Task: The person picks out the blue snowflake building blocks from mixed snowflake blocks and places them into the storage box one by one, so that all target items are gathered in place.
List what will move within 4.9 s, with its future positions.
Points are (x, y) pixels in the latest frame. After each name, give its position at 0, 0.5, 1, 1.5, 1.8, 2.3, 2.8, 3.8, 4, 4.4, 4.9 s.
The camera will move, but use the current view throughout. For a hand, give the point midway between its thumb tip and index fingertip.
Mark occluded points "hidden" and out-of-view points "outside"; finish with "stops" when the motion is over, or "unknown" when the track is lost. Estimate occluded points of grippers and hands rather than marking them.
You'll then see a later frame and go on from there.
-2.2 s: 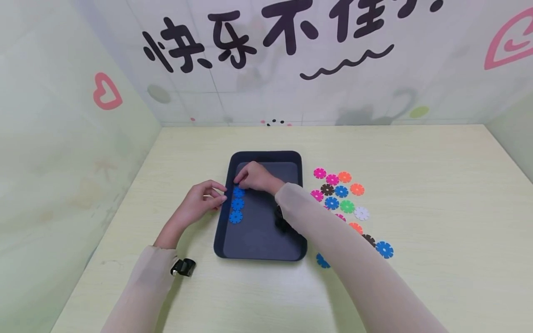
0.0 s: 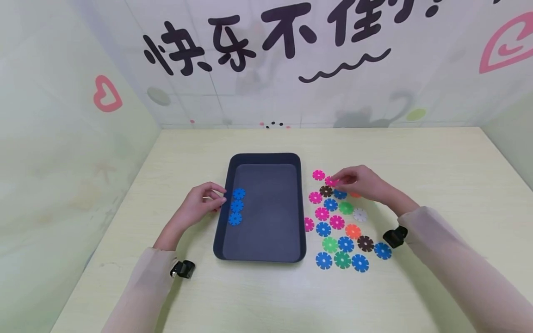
blue snowflake block: (340, 193) (340, 193) (340, 193) (340, 193) (340, 193) (340, 191) (340, 191) (338, 191) (338, 191) (336, 188) (320, 186)
right hand: (337, 185) (345, 191) (344, 194) (344, 194) (343, 194) (344, 194) (344, 193) (341, 192) (342, 191) (341, 187) (324, 183)

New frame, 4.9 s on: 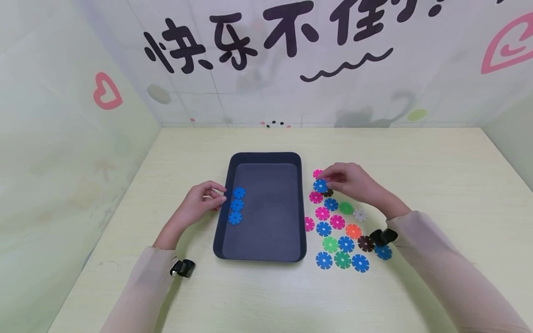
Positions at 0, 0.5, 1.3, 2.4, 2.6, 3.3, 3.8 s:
blue snowflake block: (321, 186) (295, 183) (256, 171) (243, 174) (244, 177) stops
right hand: (324, 183) (297, 179) (255, 167) (244, 169) (245, 172) stops

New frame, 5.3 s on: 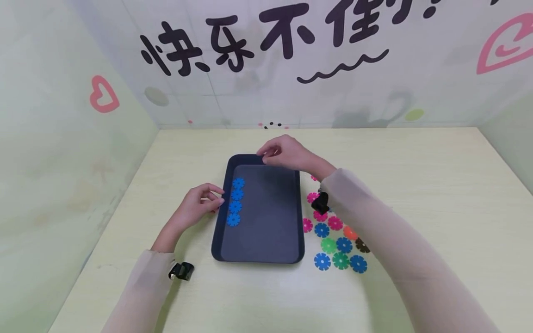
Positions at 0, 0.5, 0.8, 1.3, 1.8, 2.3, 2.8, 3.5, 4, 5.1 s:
right hand: (261, 158) (294, 163) (310, 171) (329, 190) (334, 203) (332, 207) stops

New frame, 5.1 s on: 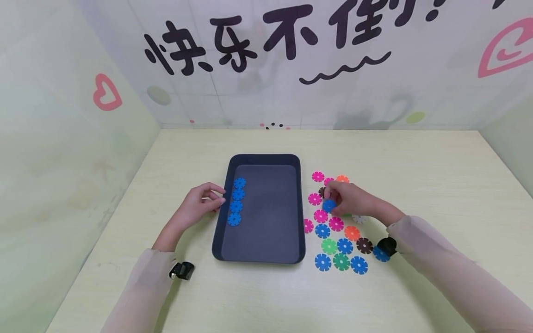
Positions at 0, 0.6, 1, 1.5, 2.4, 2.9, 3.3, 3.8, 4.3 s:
blue snowflake block: (329, 205) (328, 205) (327, 206) (318, 202) (294, 196) (278, 191) (264, 184) (247, 175) (240, 167)
right hand: (331, 209) (330, 209) (328, 207) (319, 203) (294, 195) (277, 188) (264, 180) (247, 170) (239, 162)

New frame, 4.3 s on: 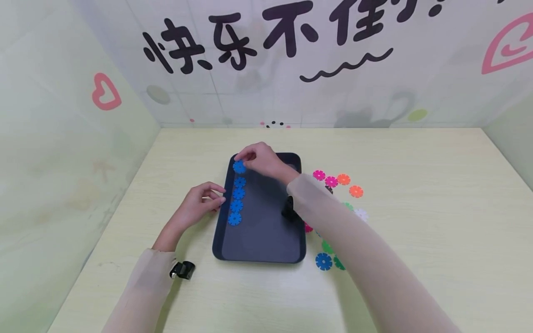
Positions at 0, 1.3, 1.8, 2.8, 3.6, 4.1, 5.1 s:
right hand: (239, 161) (244, 166) (246, 164) (252, 151) (298, 172) (322, 196) (325, 232)

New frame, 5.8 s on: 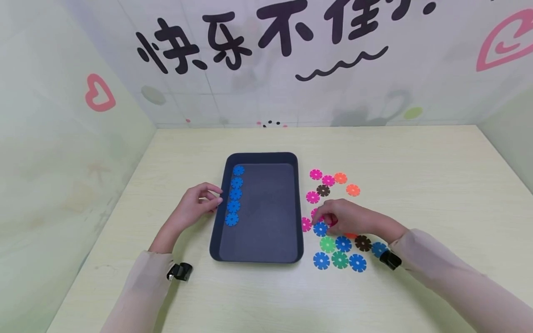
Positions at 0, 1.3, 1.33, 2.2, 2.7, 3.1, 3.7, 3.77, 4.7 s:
blue snowflake block: (321, 228) (322, 227) (322, 227) (321, 228) (319, 226) (311, 224) (290, 223) (288, 223) (260, 217)
right hand: (322, 234) (323, 234) (322, 234) (322, 232) (320, 227) (310, 224) (289, 222) (286, 221) (258, 213)

